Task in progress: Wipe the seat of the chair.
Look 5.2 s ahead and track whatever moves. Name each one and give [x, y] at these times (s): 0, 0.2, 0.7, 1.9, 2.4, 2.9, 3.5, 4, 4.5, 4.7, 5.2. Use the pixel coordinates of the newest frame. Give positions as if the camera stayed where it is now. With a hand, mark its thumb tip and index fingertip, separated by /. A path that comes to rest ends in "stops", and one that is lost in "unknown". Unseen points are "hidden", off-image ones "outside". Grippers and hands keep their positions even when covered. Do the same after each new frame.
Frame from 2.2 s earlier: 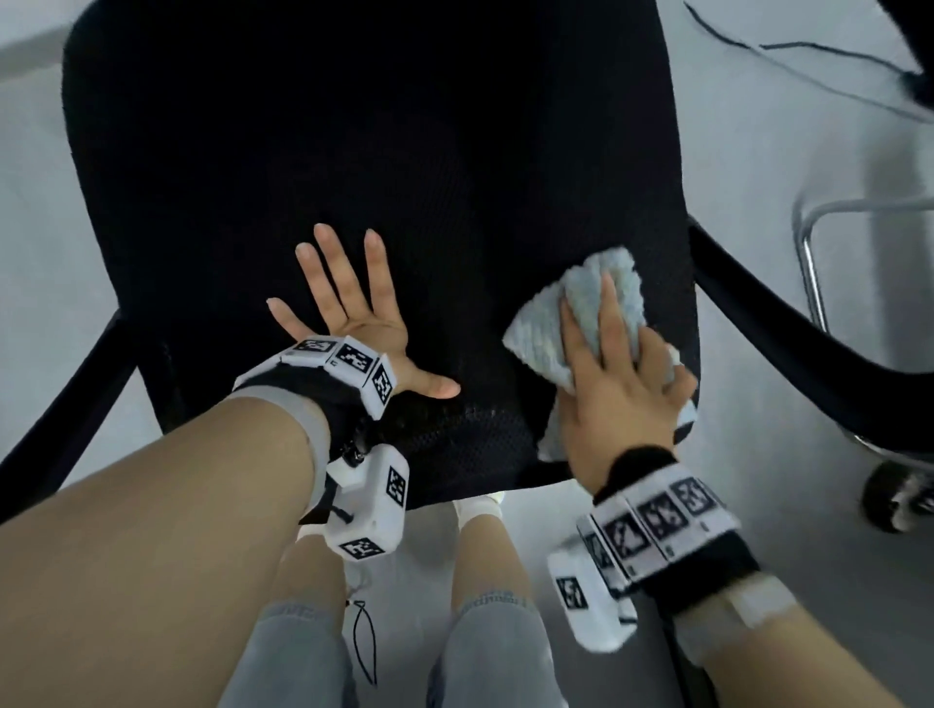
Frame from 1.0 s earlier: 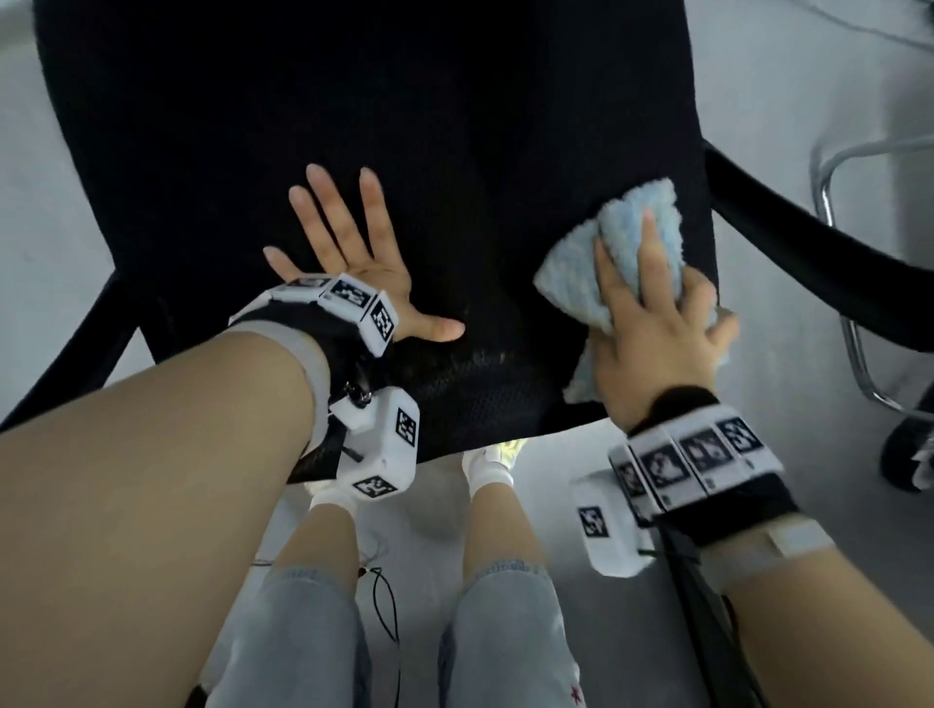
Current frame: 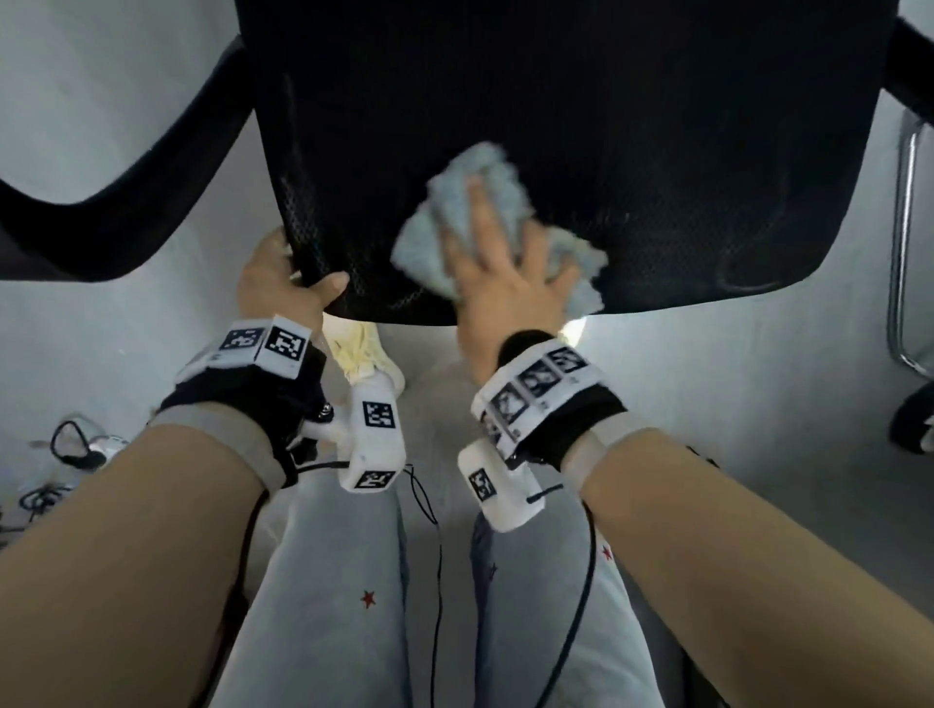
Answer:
fluffy light blue rag: [479, 231] [531, 229] [478, 276] [533, 249] [406, 156] [408, 211] [379, 102] [379, 84] [371, 73] [402, 251] [517, 285]
left hand: [340, 272]/[297, 232] [341, 269]/[304, 238] [372, 274]/[335, 252] [382, 251]/[339, 224] [387, 249]/[361, 247] [379, 267]/[377, 254] [373, 299]/[374, 265] [327, 273]/[350, 236] [323, 307]/[347, 237] [323, 323]/[362, 245] [337, 260]/[351, 231]
right hand: [485, 301]/[436, 206] [554, 287]/[489, 215] [484, 331]/[421, 278] [511, 313]/[476, 265] [395, 220]/[334, 169] [398, 274]/[375, 251] [369, 132]/[336, 84] [381, 107]/[348, 50] [358, 88]/[355, 39] [378, 299]/[373, 295] [492, 330]/[469, 300]

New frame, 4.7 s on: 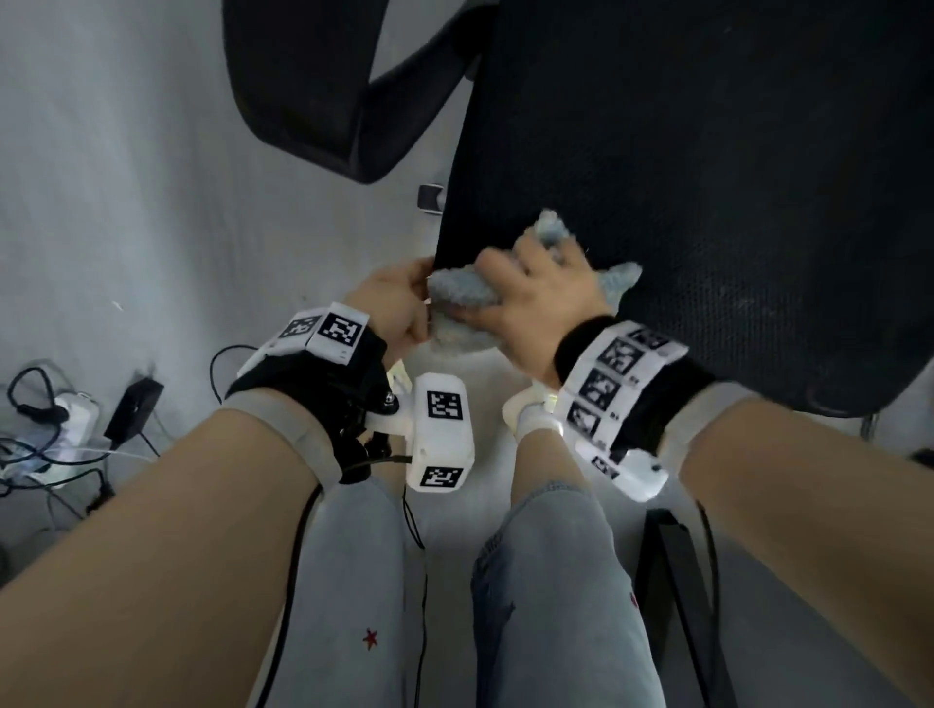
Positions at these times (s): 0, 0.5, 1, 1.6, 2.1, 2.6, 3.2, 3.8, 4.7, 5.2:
fluffy light blue rag: [511, 288] [615, 345] [625, 353] [594, 354] [623, 335] [681, 324] [803, 333] [894, 301] [606, 286] [631, 276]
left hand: [412, 341]/[460, 269] [443, 281]/[456, 254] [490, 238]/[474, 246] [495, 240]/[431, 219] [537, 255]/[445, 222] [576, 258]/[453, 234] [562, 261]/[456, 236] [555, 264]/[445, 240] [507, 266]/[447, 237] [557, 268]/[465, 267]
right hand: [479, 330]/[465, 322] [583, 384]/[558, 348] [608, 370]/[584, 343] [571, 406]/[552, 357] [613, 366]/[607, 323] [677, 357]/[681, 311] [775, 355]/[804, 311] [871, 297]/[896, 258] [574, 323]/[570, 260] [599, 316]/[598, 257]

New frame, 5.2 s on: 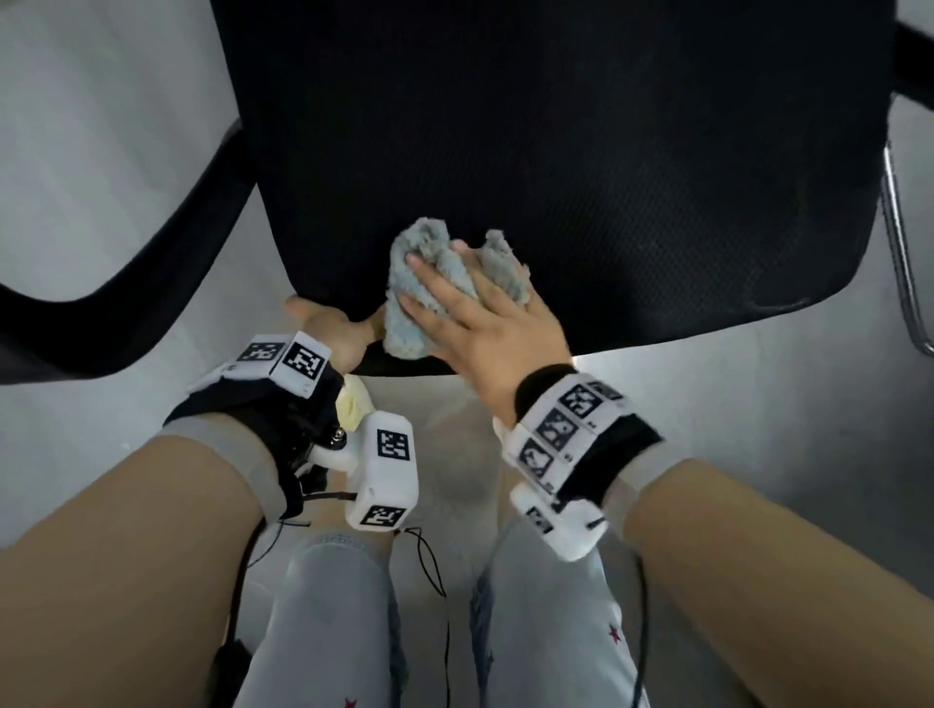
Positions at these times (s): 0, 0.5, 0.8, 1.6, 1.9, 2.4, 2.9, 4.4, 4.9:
fluffy light blue rag: [450, 286] [502, 252] [531, 142] [643, 133] [516, 191] [547, 216] [654, 282] [800, 136] [678, 219]
left hand: [399, 299]/[336, 325] [383, 305]/[309, 310] [404, 297]/[336, 327] [460, 284]/[338, 126] [453, 281]/[337, 119] [519, 303]/[475, 116] [596, 278]/[492, 95] [577, 308]/[490, 131] [594, 308]/[508, 127]
right hand: [437, 334]/[405, 282] [516, 320]/[460, 230] [505, 209]/[499, 114] [595, 222]/[604, 96] [500, 269]/[482, 180] [515, 298]/[495, 213] [619, 353]/[639, 257] [730, 214]/[762, 106] [651, 277]/[647, 192]

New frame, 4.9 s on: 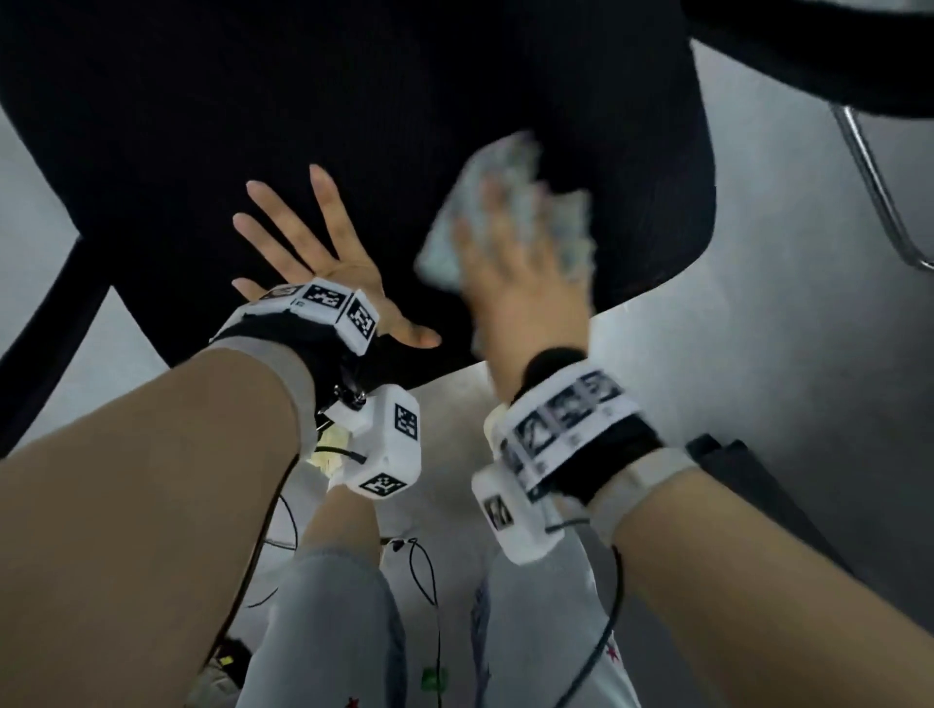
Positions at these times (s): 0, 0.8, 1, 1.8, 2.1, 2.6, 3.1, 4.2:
fluffy light blue rag: [504, 223] [620, 187] [473, 239] [313, 221] outside outside [177, 31] [293, 237]
left hand: [458, 323]/[317, 170] [441, 325]/[313, 181] [452, 334]/[309, 180] [338, 311]/[141, 199] [277, 344]/[148, 206] [264, 336]/[89, 212] [197, 305]/[95, 206] [245, 344]/[77, 209]
right hand: [495, 286]/[464, 204] [571, 247]/[584, 152] [480, 286]/[439, 222] [329, 283]/[229, 200] [446, 84]/outside [352, 55]/outside [203, 127]/outside [317, 291]/[234, 230]

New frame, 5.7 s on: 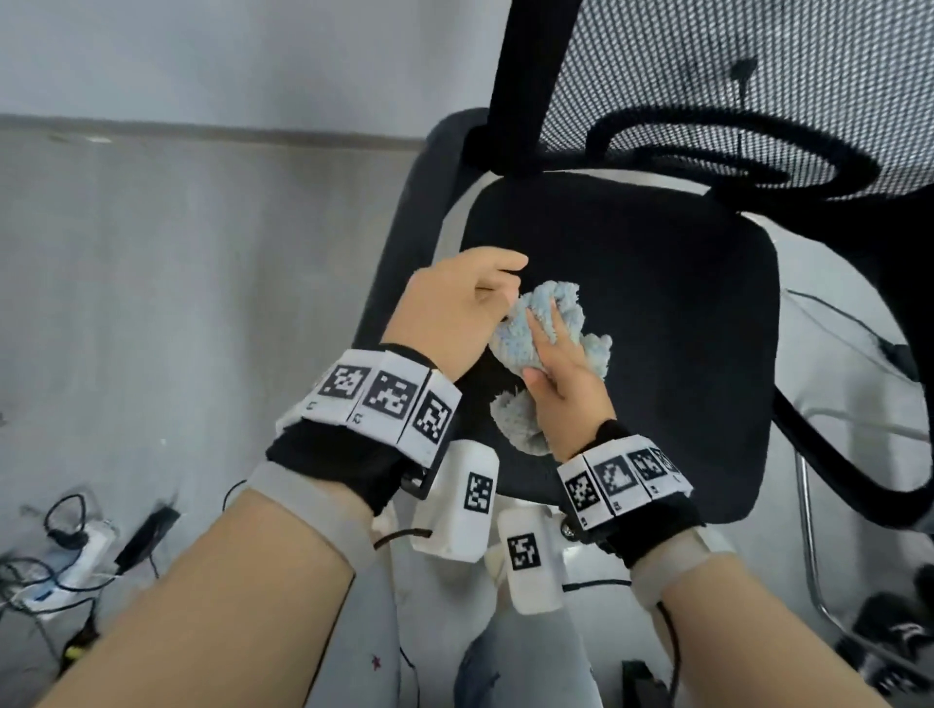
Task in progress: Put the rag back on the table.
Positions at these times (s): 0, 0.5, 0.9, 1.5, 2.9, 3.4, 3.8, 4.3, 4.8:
fluffy light blue rag: [543, 343] [432, 151] [419, 168] [363, 412] outside [932, 376] [884, 345] [875, 448] [845, 536]
left hand: [510, 287]/[531, 255] [351, 326]/[384, 328] [359, 342]/[393, 353] [244, 298]/[367, 330] [881, 437]/[863, 428] [831, 497]/[843, 511] [805, 513]/[817, 520] [799, 409]/[863, 460] [797, 459]/[788, 467]
right hand: [527, 363]/[525, 301] [428, 164]/[422, 96] [401, 170]/[413, 118] [371, 466]/[318, 432] outside outside [887, 350]/[856, 328] [858, 464]/[850, 412] [793, 565]/[817, 528]

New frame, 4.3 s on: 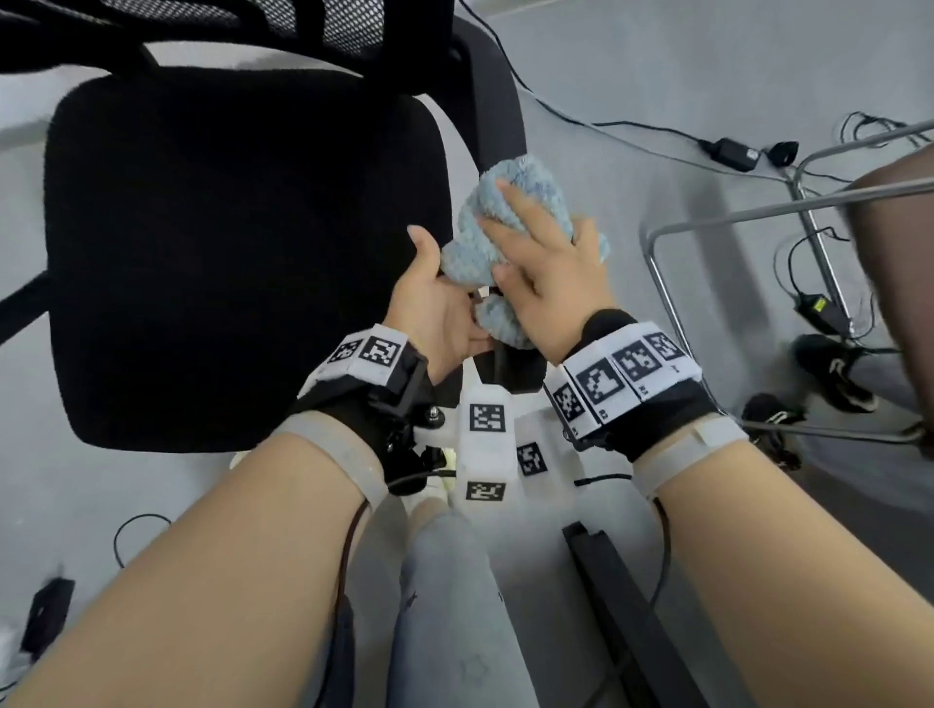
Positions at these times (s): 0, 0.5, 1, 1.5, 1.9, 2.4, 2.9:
fluffy light blue rag: [511, 236] [533, 339] [507, 300] [307, 406] [322, 553] outside outside
left hand: [421, 226]/[524, 255] [440, 279]/[480, 292] [270, 420]/[238, 390] [205, 445]/[196, 403] [278, 458]/[314, 448] outside outside
right hand: [500, 260]/[478, 209] [515, 387]/[487, 342] [472, 323]/[492, 266] [289, 436]/[288, 382] [363, 544]/[323, 548] outside outside

